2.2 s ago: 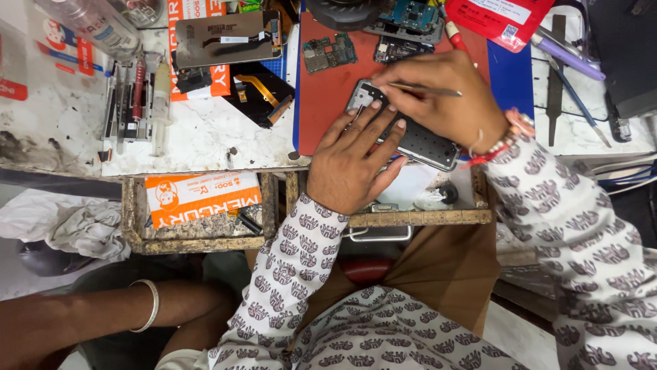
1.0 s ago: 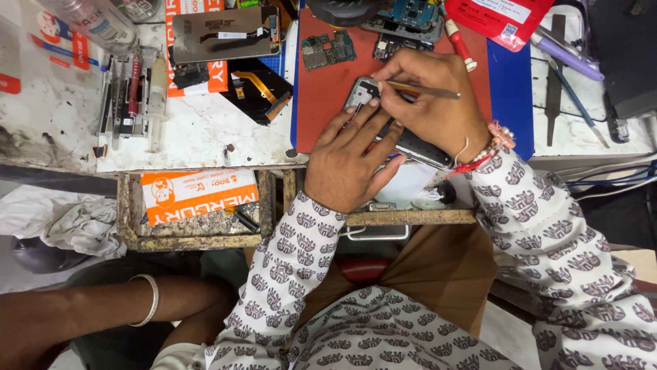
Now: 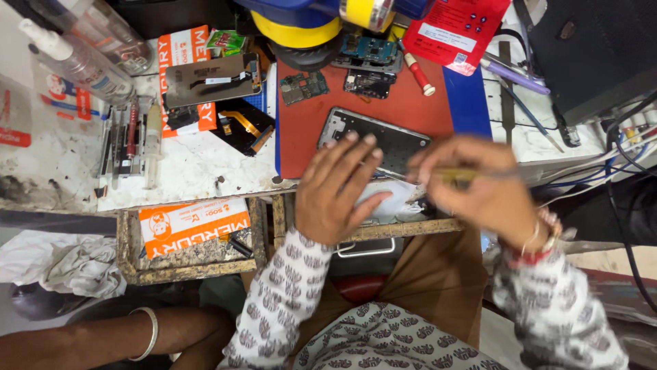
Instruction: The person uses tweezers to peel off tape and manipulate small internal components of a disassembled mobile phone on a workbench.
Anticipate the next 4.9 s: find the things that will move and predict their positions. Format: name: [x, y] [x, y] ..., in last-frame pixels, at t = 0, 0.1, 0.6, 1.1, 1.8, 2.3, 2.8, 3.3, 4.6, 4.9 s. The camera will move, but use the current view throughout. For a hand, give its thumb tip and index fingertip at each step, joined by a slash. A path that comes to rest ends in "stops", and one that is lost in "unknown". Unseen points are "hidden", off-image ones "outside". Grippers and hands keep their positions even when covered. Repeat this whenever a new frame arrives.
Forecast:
metal tweezers: [457, 175] [449, 213] [512, 199] [389, 101] [383, 103] [379, 116] [378, 124] [375, 128] [374, 135] [374, 134]
left hand: [390, 195]/[379, 157] [397, 211]/[391, 183] [365, 200]/[336, 197] [351, 169]/[315, 156] [337, 164]/[318, 158] [336, 164]/[319, 157] [322, 163]/[314, 166] [321, 164]/[313, 166] [318, 167]/[310, 171] [318, 167]/[311, 172]
right hand: [423, 175]/[422, 170] [413, 210]/[414, 202] [464, 184]/[462, 179] [355, 116]/[353, 103] [350, 108]/[342, 103] [344, 123]/[338, 116] [340, 137]/[337, 130] [338, 138]/[335, 132] [339, 150]/[335, 143] [338, 149]/[336, 142]

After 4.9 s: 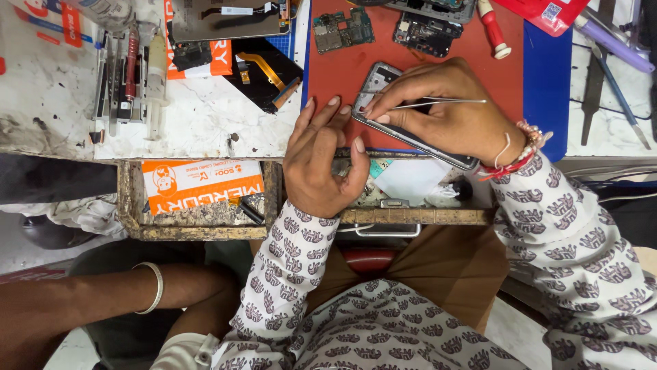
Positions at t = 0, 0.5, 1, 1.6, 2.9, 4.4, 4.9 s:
metal tweezers: [427, 103] [427, 102] [427, 100] [428, 98] [426, 99] [426, 109] [439, 112]
left hand: [353, 136]/[343, 141] [354, 137]/[345, 140] [353, 137]/[345, 141] [354, 137]/[344, 143] [354, 139]/[347, 141] [384, 141]/[346, 131] [389, 143]/[347, 131]
right hand: [380, 117]/[378, 108] [381, 114]/[378, 107] [379, 115]/[378, 105] [379, 115]/[378, 106] [379, 121]/[376, 112] [396, 121]/[383, 114] [412, 130]/[403, 122]

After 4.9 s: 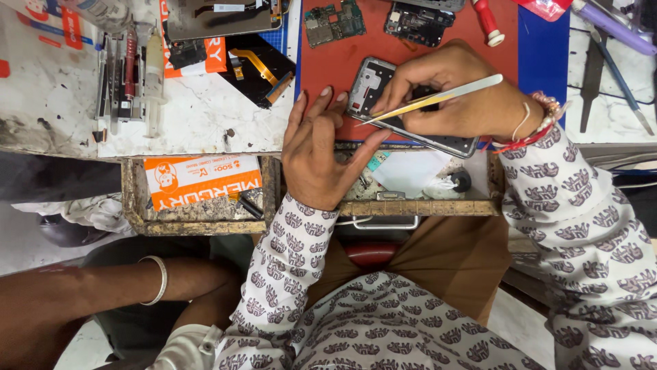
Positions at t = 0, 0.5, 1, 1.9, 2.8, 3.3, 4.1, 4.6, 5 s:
metal tweezers: [431, 100] [442, 107] [458, 121] [489, 138] [507, 153] [556, 160] [458, 146] [571, 169] [557, 165]
left hand: [383, 133]/[340, 122] [380, 139]/[357, 106] [377, 136]/[356, 106] [382, 135]/[360, 106] stops
right hand: [405, 119]/[396, 111] [419, 128]/[405, 115] [430, 137]/[416, 126] [455, 151]/[450, 136] [470, 164]/[466, 155] [506, 173]/[507, 164] [431, 158]/[427, 139] [523, 180]/[516, 172] [509, 178]/[501, 164]

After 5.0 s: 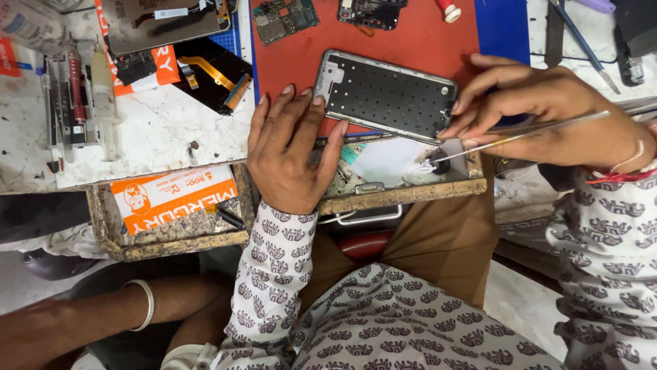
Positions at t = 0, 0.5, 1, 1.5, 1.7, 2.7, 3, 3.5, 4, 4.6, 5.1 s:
metal tweezers: [520, 136] [429, 126] [513, 137] [507, 143] [522, 161] [495, 177] [504, 182] [429, 165] [414, 164] [472, 141] [467, 144]
phone frame with black perforated plate: [386, 98] [386, 98] [386, 98] [386, 98] [386, 98] [388, 105] [393, 101] [383, 72] [396, 74] [391, 76] [391, 77]
left hand: [341, 124]/[319, 100] [315, 135]/[317, 97] [320, 130]/[319, 97] [338, 128]/[313, 91] [348, 133]/[308, 66] [357, 152]/[351, 79] [358, 147]/[326, 75] [354, 120]/[335, 69] [344, 119]/[334, 76] [344, 119]/[340, 72] [344, 119]/[341, 71]
right hand: [475, 155]/[465, 142] [406, 143]/[397, 126] [481, 155]/[465, 143] [464, 128]/[471, 117] [489, 136]/[498, 128] [463, 156]/[467, 149] [465, 158]/[473, 149] [406, 135]/[414, 130] [394, 133]/[406, 138] [454, 108]/[466, 120] [453, 112]/[466, 121]

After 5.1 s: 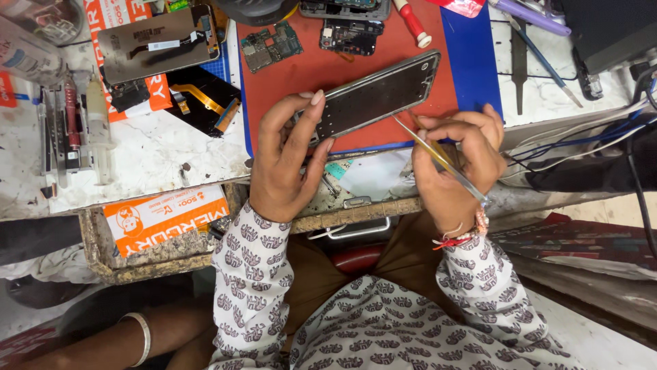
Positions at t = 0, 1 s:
metal tweezers: [441, 159] [452, 149]

